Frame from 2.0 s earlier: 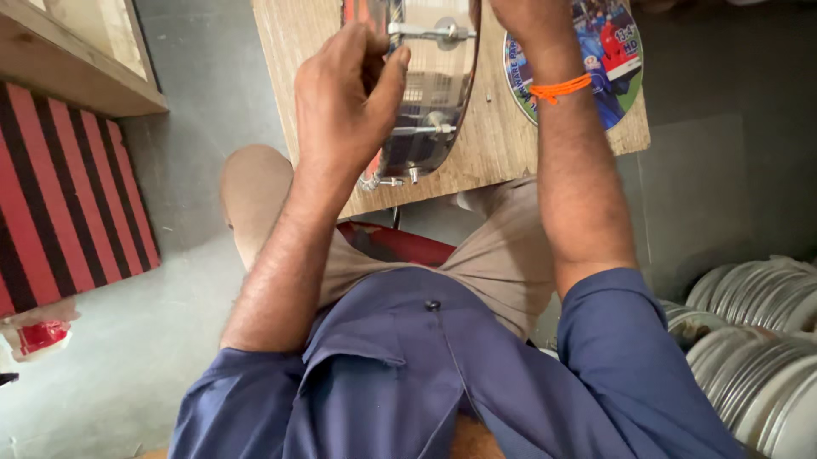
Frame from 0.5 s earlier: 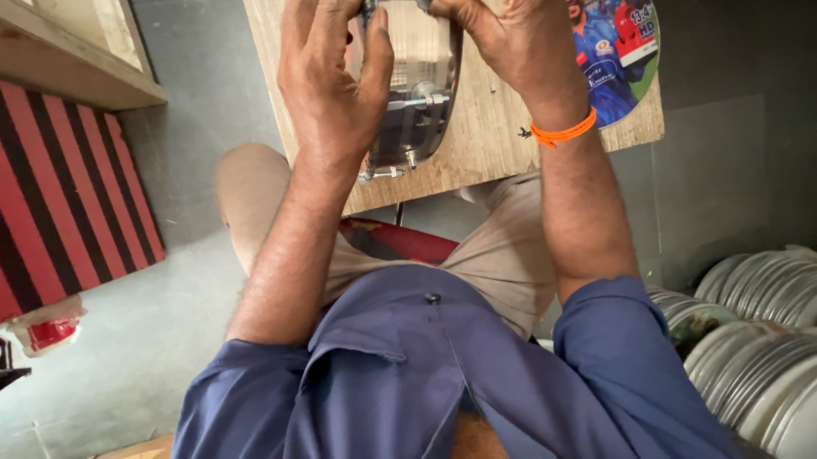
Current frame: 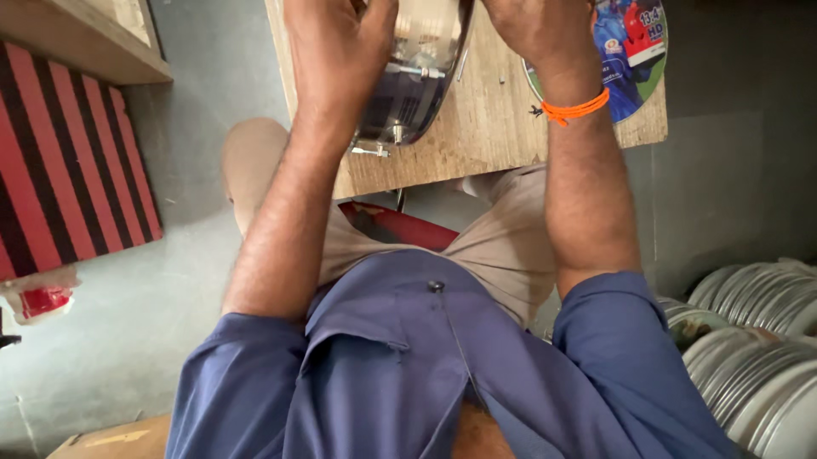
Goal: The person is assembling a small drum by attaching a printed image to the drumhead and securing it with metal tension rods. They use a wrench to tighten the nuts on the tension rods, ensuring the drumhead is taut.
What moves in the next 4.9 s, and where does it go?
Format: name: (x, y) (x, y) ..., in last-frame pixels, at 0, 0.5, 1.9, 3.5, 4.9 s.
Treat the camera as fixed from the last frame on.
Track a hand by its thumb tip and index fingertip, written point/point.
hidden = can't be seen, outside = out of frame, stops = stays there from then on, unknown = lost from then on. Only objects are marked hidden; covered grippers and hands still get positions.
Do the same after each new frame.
small chrome drum with printed portrait head: (411, 57) (405, 57) (417, 77) (416, 51) (389, 50)
metal tension rod with hook: hidden (409, 7) hidden (409, 79) (386, 28)

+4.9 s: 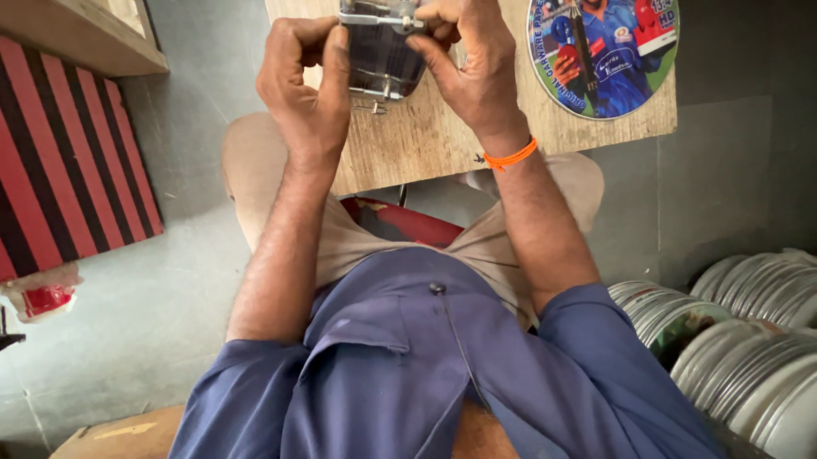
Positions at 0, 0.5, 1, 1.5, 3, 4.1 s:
small chrome drum with printed portrait head: (380, 45) (380, 48) (376, 45) (385, 37) (381, 36) (397, 24)
metal tension rod with hook: (377, 20) (379, 19) (369, 16) (377, 14) (366, 10) (382, 114)
left hand: (338, 28)/(333, 32) (338, 14)/(326, 24) (344, 32)/(327, 15) (344, 29)/(331, 13) (346, 26)/(337, 4) outside
right hand: (411, 36)/(430, 15) (407, 42)/(427, 19) (401, 37)/(420, 12) (440, 48)/(430, 6) (402, 25)/(419, 6) (518, 33)/(525, 44)

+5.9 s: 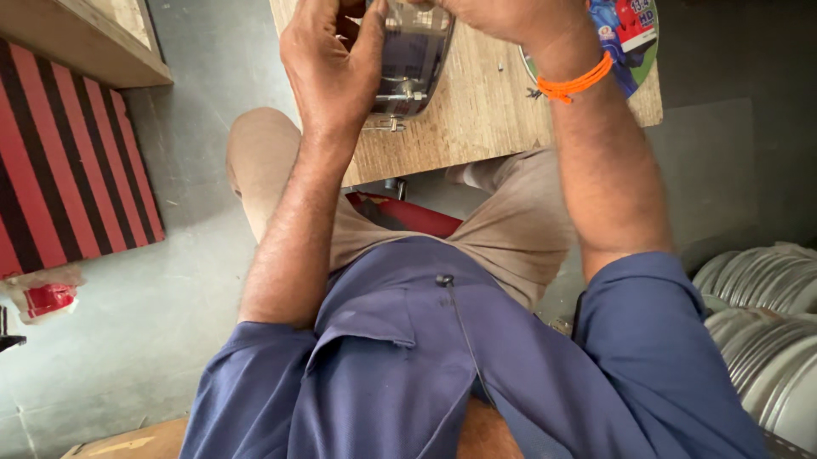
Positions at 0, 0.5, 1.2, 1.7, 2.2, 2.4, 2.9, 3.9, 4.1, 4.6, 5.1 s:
small chrome drum with printed portrait head: (406, 54) (412, 47) (404, 48) (419, 33) (413, 40) (419, 38) (411, 42) (410, 4) outside outside outside
small metal nut: (500, 68) hidden hidden hidden hidden (539, 9) hidden hidden hidden hidden hidden
left hand: (380, 4)/outside (391, 8)/outside outside outside outside outside outside outside outside outside (398, 5)/outside

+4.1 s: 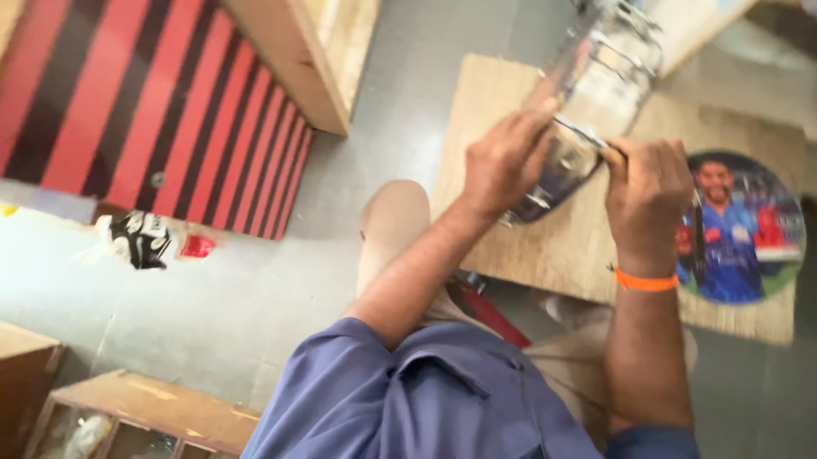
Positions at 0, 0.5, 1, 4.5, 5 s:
small chrome drum with printed portrait head: (587, 108) (578, 113) (582, 117) (579, 151) (580, 152)
right hand: (600, 146)/(613, 148) (607, 150)/(623, 148) (596, 162)/(623, 142) (597, 167)/(643, 136) (581, 162)/(625, 154)

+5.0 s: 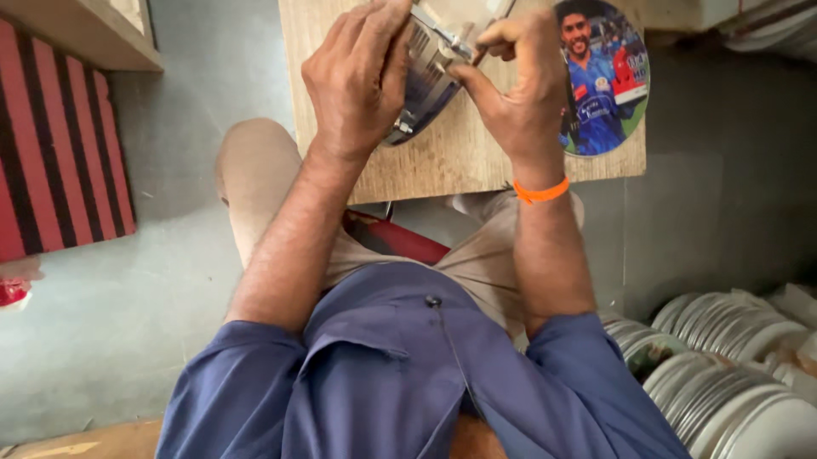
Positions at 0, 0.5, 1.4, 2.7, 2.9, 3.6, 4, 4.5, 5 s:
small chrome drum with printed portrait head: (437, 51) (428, 40) (435, 37) (437, 44) (435, 43) (434, 41) (436, 40) (436, 46) (436, 76)
metal tension rod with hook: (440, 34) (426, 26) (430, 31) (436, 40) (434, 38) (434, 35) (433, 35) (434, 46) (429, 147)
small metal nut: (470, 55) (454, 43) (460, 52) (461, 58) (460, 56) (459, 51) (459, 52) (457, 62) hidden
left hand: (398, 33)/outside (392, 26)/outside (395, 30)/outside (402, 38)/(400, 6) (403, 38)/(398, 3) (402, 36)/(399, 1) (404, 36)/(401, 3) (403, 46)/(400, 16) (409, 139)/(403, 98)
right hand: (442, 63)/(485, 40) (443, 47)/(468, 36) (443, 64)/(474, 34) (449, 59)/(471, 50) (451, 62)/(473, 43) (449, 63)/(474, 47) (449, 63)/(476, 48) (452, 69)/(472, 67) (580, 93)/(568, 59)

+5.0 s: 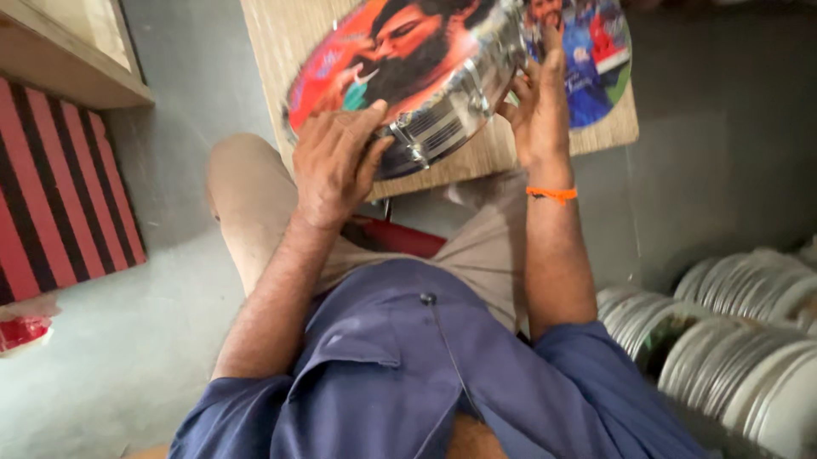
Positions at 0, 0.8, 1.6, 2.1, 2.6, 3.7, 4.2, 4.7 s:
small chrome drum with printed portrait head: (408, 70) (384, 79) (360, 92) (375, 104) (376, 103) (372, 107) (378, 111) (379, 130)
left hand: (388, 139)/(375, 98) (278, 75)/(263, 49) (235, 56)/(238, 55) (254, 51)/(247, 52) (249, 42)/(242, 45) (266, 41)/(253, 37) (240, 32)/(233, 44) unknown
right hand: (560, 69)/(546, 35) (525, 63)/(516, 61) (490, 86)/(489, 87) (480, 102)/(481, 96) (476, 121)/(482, 117) (483, 118)/(482, 126) (482, 127)/(483, 136) (485, 120)/(485, 130)

